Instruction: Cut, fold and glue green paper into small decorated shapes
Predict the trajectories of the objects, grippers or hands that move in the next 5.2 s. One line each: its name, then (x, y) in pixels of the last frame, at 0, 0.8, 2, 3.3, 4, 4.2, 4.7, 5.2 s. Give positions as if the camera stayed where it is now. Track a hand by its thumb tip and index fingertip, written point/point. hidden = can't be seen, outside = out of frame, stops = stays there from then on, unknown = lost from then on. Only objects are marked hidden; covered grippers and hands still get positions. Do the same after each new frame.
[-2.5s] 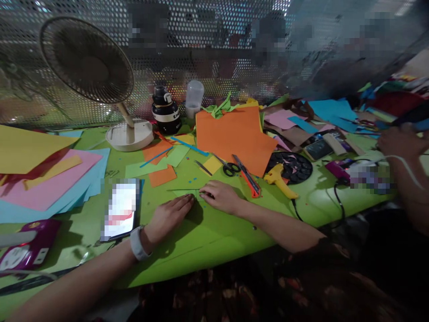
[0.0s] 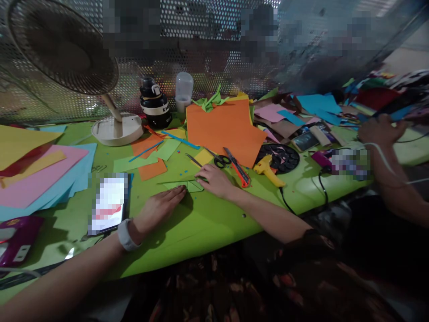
right hand: (197, 180)/(195, 179) (196, 179)/(195, 178) (194, 177)/(190, 177) (193, 189)/(191, 188) (192, 186)/(189, 184) (192, 185)/(189, 182) (192, 195)/(188, 191) (187, 192)/(196, 196)

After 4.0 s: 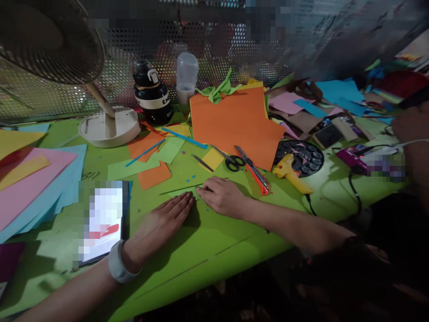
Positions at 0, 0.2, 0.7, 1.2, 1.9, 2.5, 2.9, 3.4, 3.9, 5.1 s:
folded green paper: (193, 192) (194, 192) (194, 192) (195, 193) (196, 194) (196, 194) (195, 194) (193, 194) (194, 192) (206, 188)
left hand: (179, 214)/(198, 199) (179, 215)/(197, 200) (181, 215)/(195, 201) (181, 216)/(195, 202) (176, 213)/(174, 213) (202, 201)/(181, 217) (195, 204)/(177, 222) (177, 208)/(160, 223) (189, 197)/(186, 176) (206, 201)/(201, 199)
right hand: (203, 195)/(199, 191) (203, 195)/(198, 189) (203, 206)/(198, 201) (197, 203)/(208, 208) (200, 201)/(208, 207) (199, 203)/(208, 207) (194, 205)/(209, 207) (199, 193)/(207, 195) (202, 184)/(196, 185) (201, 190)/(201, 179)

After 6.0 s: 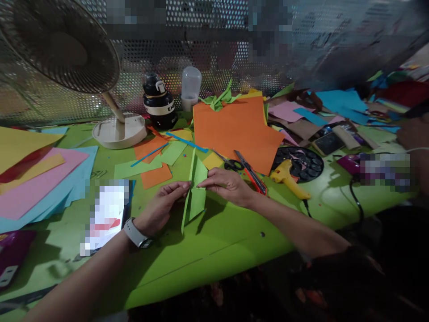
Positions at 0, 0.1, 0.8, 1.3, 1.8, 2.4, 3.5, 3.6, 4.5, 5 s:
folded green paper: (195, 188) (196, 188) (196, 187) (200, 190) (202, 195) (206, 195) (202, 197) (203, 197) (200, 195) (201, 200)
left hand: (190, 186)/(192, 189) (191, 188)/(193, 189) (192, 190)/(192, 181) (197, 193)/(195, 187) (199, 196)/(199, 202) (203, 199)/(203, 204) (203, 202)/(200, 207) (202, 202)/(199, 209) (202, 200)/(204, 200) (201, 201)/(200, 205)
right hand: (206, 188)/(198, 189) (207, 187)/(198, 187) (206, 185)/(197, 186) (205, 186)/(201, 186) (206, 189)/(204, 188) (201, 186)/(201, 185) (201, 187)/(197, 181) (201, 188)/(198, 183) (200, 192)/(196, 177) (198, 195)/(206, 192)

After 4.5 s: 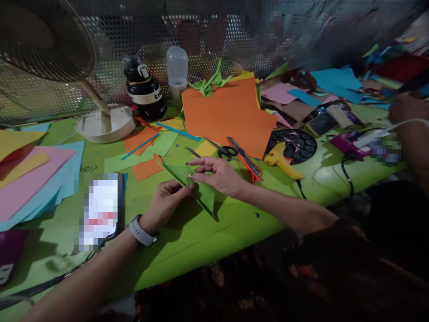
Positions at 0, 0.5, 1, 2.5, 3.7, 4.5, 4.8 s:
folded green paper: (192, 182) (193, 187) (191, 186) (185, 191) (191, 184) (189, 186) (191, 183)
right hand: (192, 179)/(187, 165) (189, 181)/(197, 179) (189, 179)/(197, 180) (190, 177)/(194, 189) (192, 175)/(202, 181) (191, 177)/(203, 184) (193, 170)/(201, 180)

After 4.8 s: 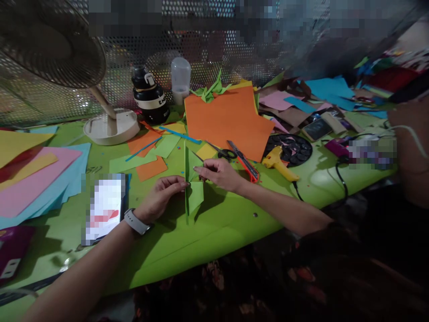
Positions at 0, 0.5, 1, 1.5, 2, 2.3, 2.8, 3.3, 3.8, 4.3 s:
folded green paper: (192, 182) (188, 176) (185, 176) (186, 178) (188, 180) stops
right hand: (195, 170)/(202, 180) (193, 178)/(198, 179) (195, 181)/(189, 180) (198, 187)/(189, 186) (200, 189)/(194, 185) (202, 189)/(195, 187) (200, 192)/(194, 190) (197, 185)/(195, 182) (191, 188)/(198, 192) (193, 189)/(199, 193)

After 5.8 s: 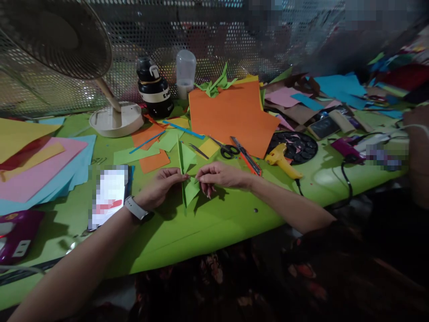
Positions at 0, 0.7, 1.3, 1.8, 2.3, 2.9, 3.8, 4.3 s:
folded green paper: (188, 176) (192, 186) (198, 167) (199, 200) (188, 159) (171, 167) (175, 160) (177, 161)
left hand: (189, 177)/(180, 183) (190, 183)/(183, 187) (191, 177)/(191, 179) (195, 204)/(197, 204) (165, 152)/(172, 151) (178, 160)/(181, 162) (184, 164)/(189, 165) (185, 165)/(190, 165)
right hand: (198, 181)/(199, 184) (196, 187)/(200, 189) (195, 177)/(201, 183) (207, 192)/(208, 197) (194, 168)/(197, 165) (193, 192)/(199, 195) (190, 178)/(192, 179) (190, 177)/(193, 179)

